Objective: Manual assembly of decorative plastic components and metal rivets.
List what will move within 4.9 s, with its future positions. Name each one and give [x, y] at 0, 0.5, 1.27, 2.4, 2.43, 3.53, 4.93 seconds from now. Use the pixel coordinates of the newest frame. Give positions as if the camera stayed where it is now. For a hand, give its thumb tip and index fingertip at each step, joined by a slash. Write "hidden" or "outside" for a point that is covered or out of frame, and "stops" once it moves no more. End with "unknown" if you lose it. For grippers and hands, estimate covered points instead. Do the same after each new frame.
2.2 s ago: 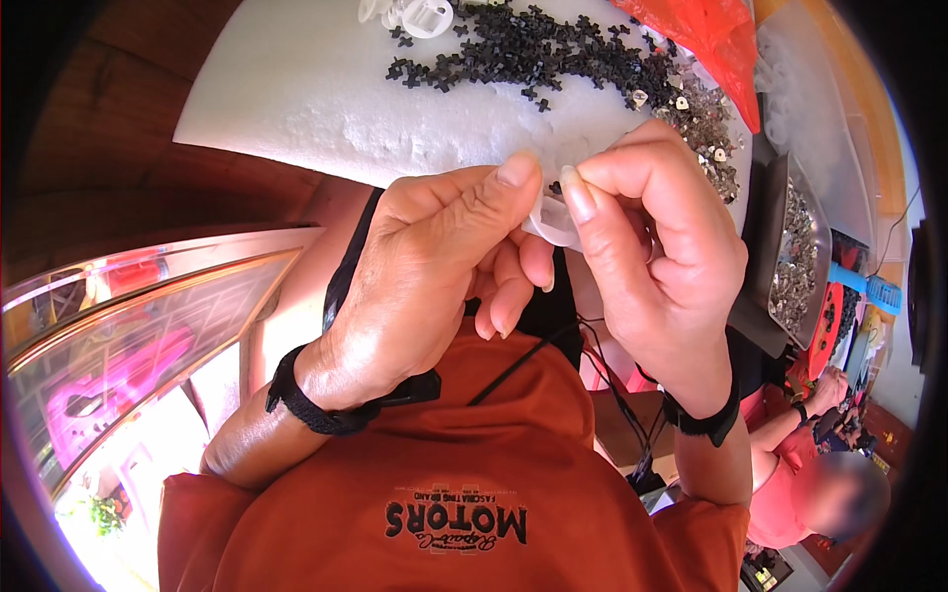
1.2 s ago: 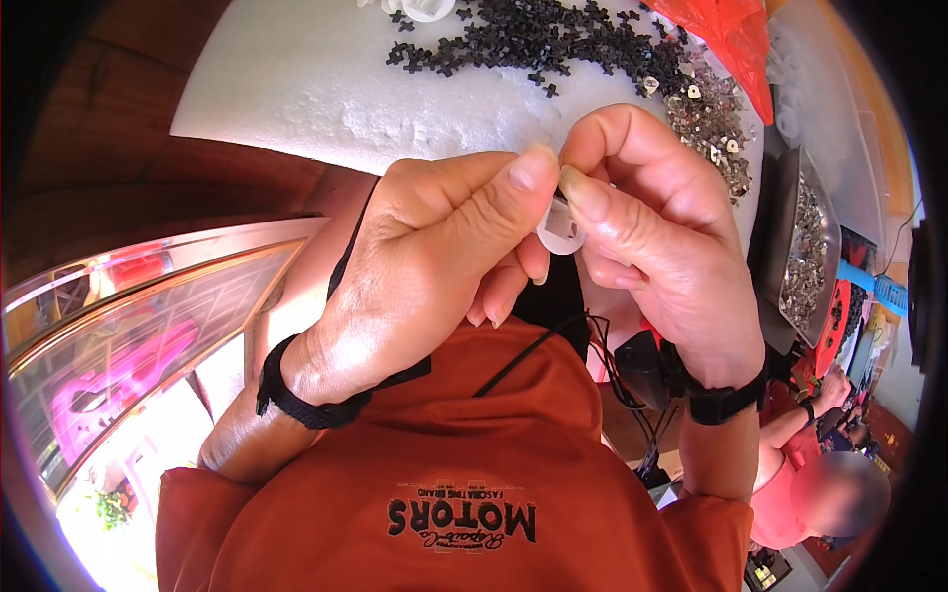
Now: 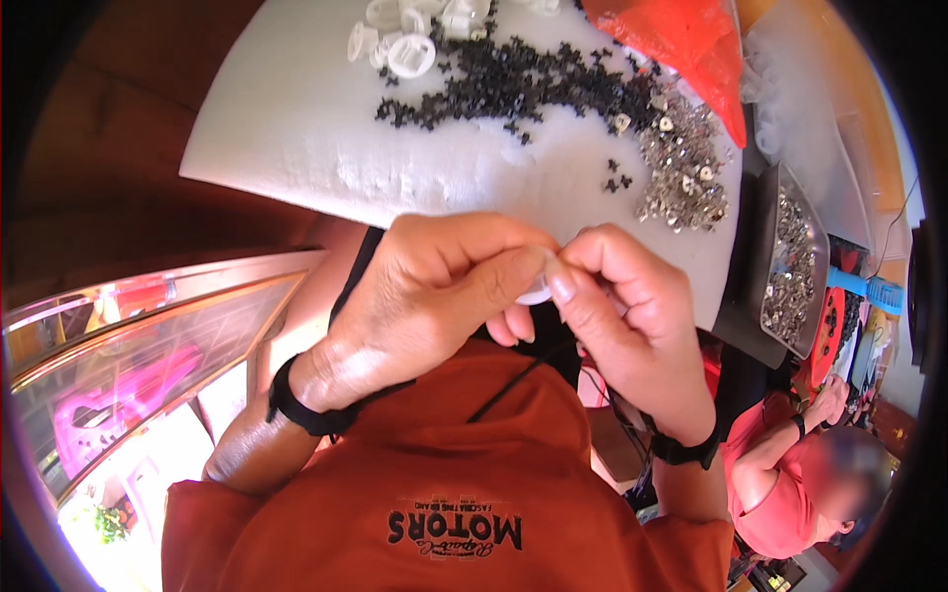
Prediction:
white round plastic housing: [536, 281] [746, 227] hidden hidden hidden hidden hidden
left hand: [529, 258]/[555, 266] [540, 271]/[547, 204] [562, 270]/[580, 257] [523, 189]/[535, 123] [530, 191]/[543, 123] [507, 167]/[545, 164] unknown
right hand: [562, 273]/[567, 293] [781, 234]/[769, 242] [592, 27]/outside [587, 136]/[576, 158] [581, 165]/[566, 187] [662, 193]/[654, 176] [694, 239]/[679, 210]

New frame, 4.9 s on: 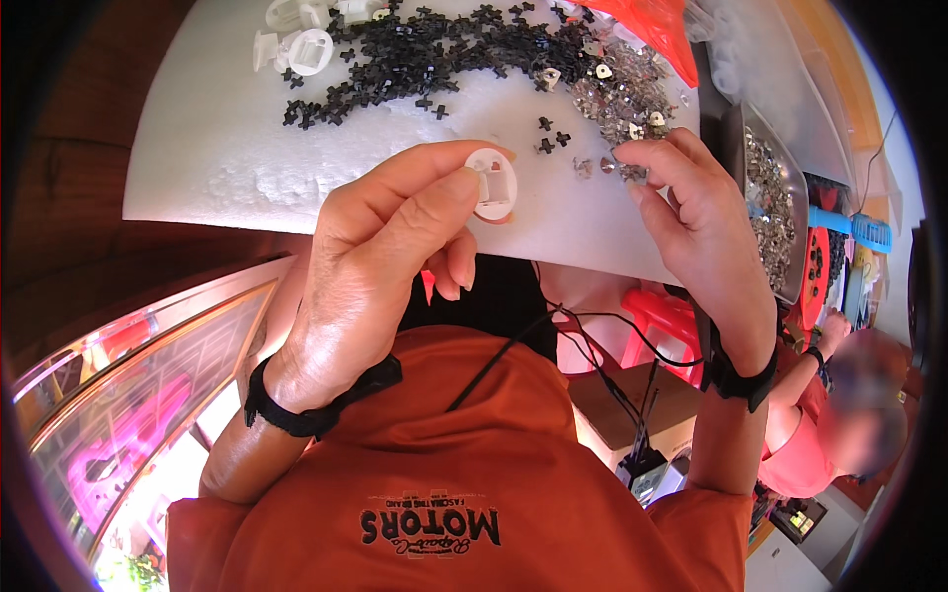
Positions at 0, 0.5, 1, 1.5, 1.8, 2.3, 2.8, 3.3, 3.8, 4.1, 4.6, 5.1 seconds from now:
white round plastic housing: hidden [494, 187] [479, 186] [483, 195] [475, 193] [486, 218] [492, 217] [508, 215] [484, 220] [468, 230] [464, 233] [465, 249]
small silver metal clip: hidden hidden [605, 193] [604, 201] [606, 196] [517, 207] [498, 219] hidden hidden hidden hidden hidden
small black cross-shaped piece: [563, 139] [563, 139] [563, 139] [563, 139] [563, 139] [563, 139] [563, 139] [563, 139] [563, 139] [563, 139] [563, 139] [543, 159]
right hand: [652, 190]/[632, 161] [630, 173]/[635, 167] [633, 208]/[631, 194] [619, 211]/[631, 212] [617, 204]/[634, 206] [549, 221]/[563, 220] [530, 250]/[511, 221] [532, 249]/[533, 228] [512, 243]/[510, 232] [489, 247]/[489, 246] [621, 145]/[607, 131] [589, 136]/[598, 133]

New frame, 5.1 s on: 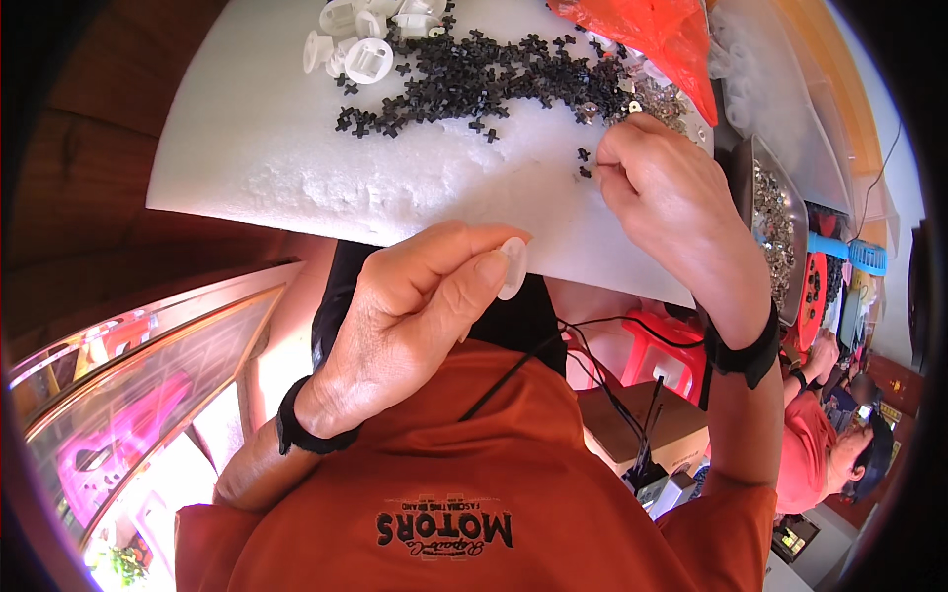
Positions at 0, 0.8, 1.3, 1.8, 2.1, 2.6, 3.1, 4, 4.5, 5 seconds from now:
white round plastic housing: [511, 268] [538, 247] [529, 255] [523, 260] [518, 259] [519, 265] [527, 258] [502, 142] [388, 170] [467, 256]
small black cross-shaped piece: [586, 189] [554, 227] [534, 227] [524, 230] [514, 233] [512, 238] [532, 261] [557, 170] [539, 141] [526, 120]
left hand: [498, 258]/[524, 246] [498, 180]/[536, 234] [496, 175]/[524, 274] [486, 182]/[525, 266] [479, 183]/[518, 262] [484, 179]/[519, 267] [485, 176]/[530, 263] [498, 171]/[508, 136] [337, 142]/[409, 149] [428, 207]/[480, 239]
right hand: [617, 167]/[625, 165] [577, 229]/[573, 231] [560, 233]/[559, 230] [554, 231]/[551, 225] [545, 235]/[543, 228] [540, 242]/[542, 235] [568, 223]/[556, 208] [609, 122]/[530, 135] [598, 143]/[580, 121] [548, 125]/[542, 107]

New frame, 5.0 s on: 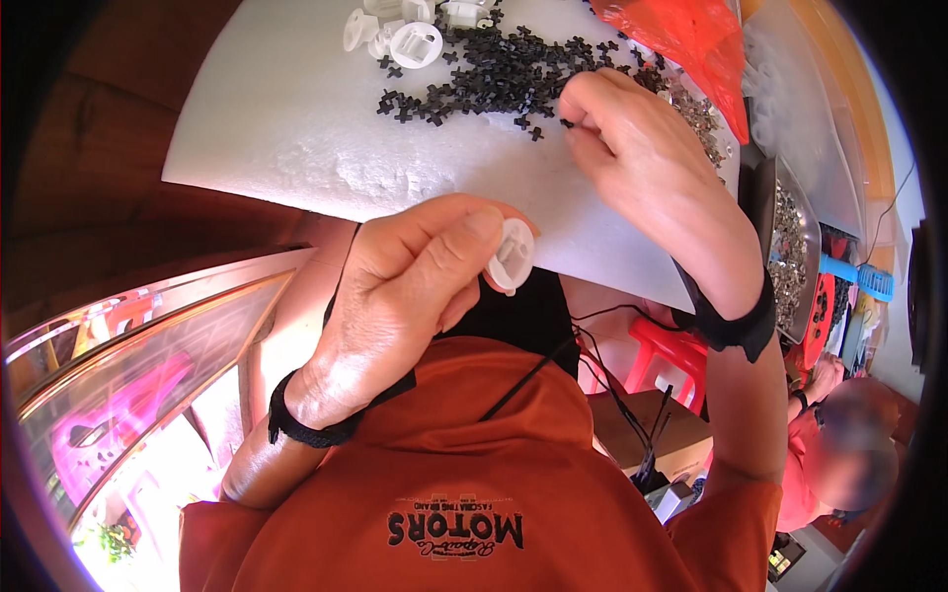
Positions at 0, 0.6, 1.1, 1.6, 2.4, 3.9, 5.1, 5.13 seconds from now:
white round plastic housing: [510, 253] [527, 278] [517, 252] [535, 242] [541, 261] [540, 251] [547, 272] [547, 271]
small black cross-shaped piece: [567, 121] [579, 146] [592, 156] [611, 170] [538, 240] [530, 241] [535, 264] [536, 263]
left hand: [476, 201]/[520, 237] [516, 243]/[548, 270] [491, 200]/[530, 239] [507, 177]/[543, 242] [512, 180]/[542, 256] [518, 189]/[555, 236] [527, 276]/[572, 259] [528, 276]/[574, 258]
right hand: [588, 129]/[583, 111] [627, 144]/[606, 126] [595, 138]/[590, 128] [628, 152]/[610, 166] [558, 233]/[562, 235] [588, 255]/[588, 262] [566, 280]/[579, 288] [567, 281]/[579, 289]

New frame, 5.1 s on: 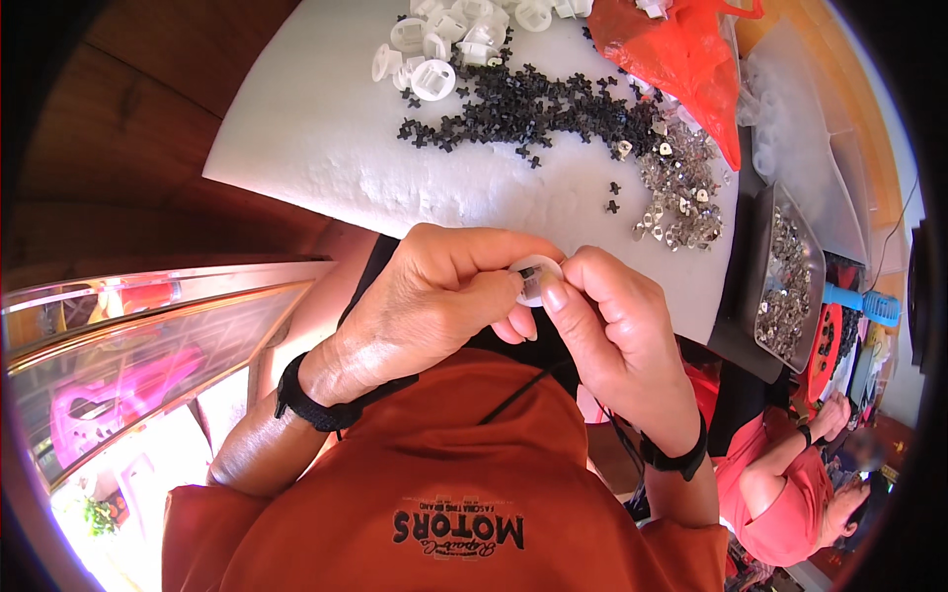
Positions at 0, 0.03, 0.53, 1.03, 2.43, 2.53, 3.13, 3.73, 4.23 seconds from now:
white round plastic housing: [536, 280] [537, 279] [543, 278] [571, 281] hidden hidden hidden hidden hidden
white round plastic housing: hidden hidden hidden hidden hidden hidden hidden [580, 34] [600, 188]
left hand: [517, 281]/[560, 269] [518, 282]/[562, 269] [529, 275]/[561, 270] [566, 306]/[569, 209] [469, 262]/[500, 246] [474, 256]/[502, 245] [474, 203]/[505, 198] [494, 185]/[515, 168] [571, 186]/[594, 167]
right hand: [553, 287]/[566, 296] [554, 288]/[566, 297] [558, 288]/[572, 295] [598, 295]/[596, 305] [598, 11]/[601, 18] [596, 31]/[609, 39] [607, 55]/[597, 35] [608, 44]/[622, 50] [630, 213]/[632, 226]

